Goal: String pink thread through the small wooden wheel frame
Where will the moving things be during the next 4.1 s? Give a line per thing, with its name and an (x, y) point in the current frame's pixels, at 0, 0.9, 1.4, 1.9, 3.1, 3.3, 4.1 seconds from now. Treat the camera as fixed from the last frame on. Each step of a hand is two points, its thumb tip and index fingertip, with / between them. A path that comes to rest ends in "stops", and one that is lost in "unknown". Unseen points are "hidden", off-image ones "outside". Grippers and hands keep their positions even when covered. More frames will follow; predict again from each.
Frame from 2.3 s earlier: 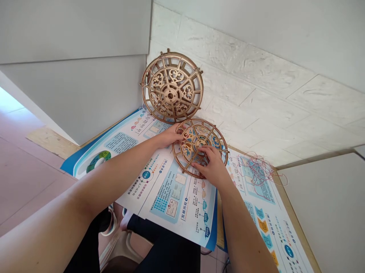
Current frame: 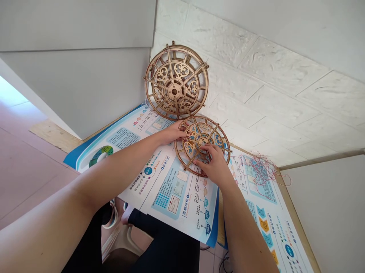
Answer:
small wooden wheel frame: (202, 144) (202, 144) (203, 144) (208, 143) (205, 155) stops
pink thread strand: hidden hidden (220, 146) (235, 148) (240, 158) (239, 157) (232, 153)
right hand: (194, 160)/(199, 148) (195, 160)/(199, 148) (218, 147)/(219, 145) (238, 144)/(232, 147) (255, 152)/(249, 151) (252, 152)/(246, 151) (234, 155)/(228, 153)

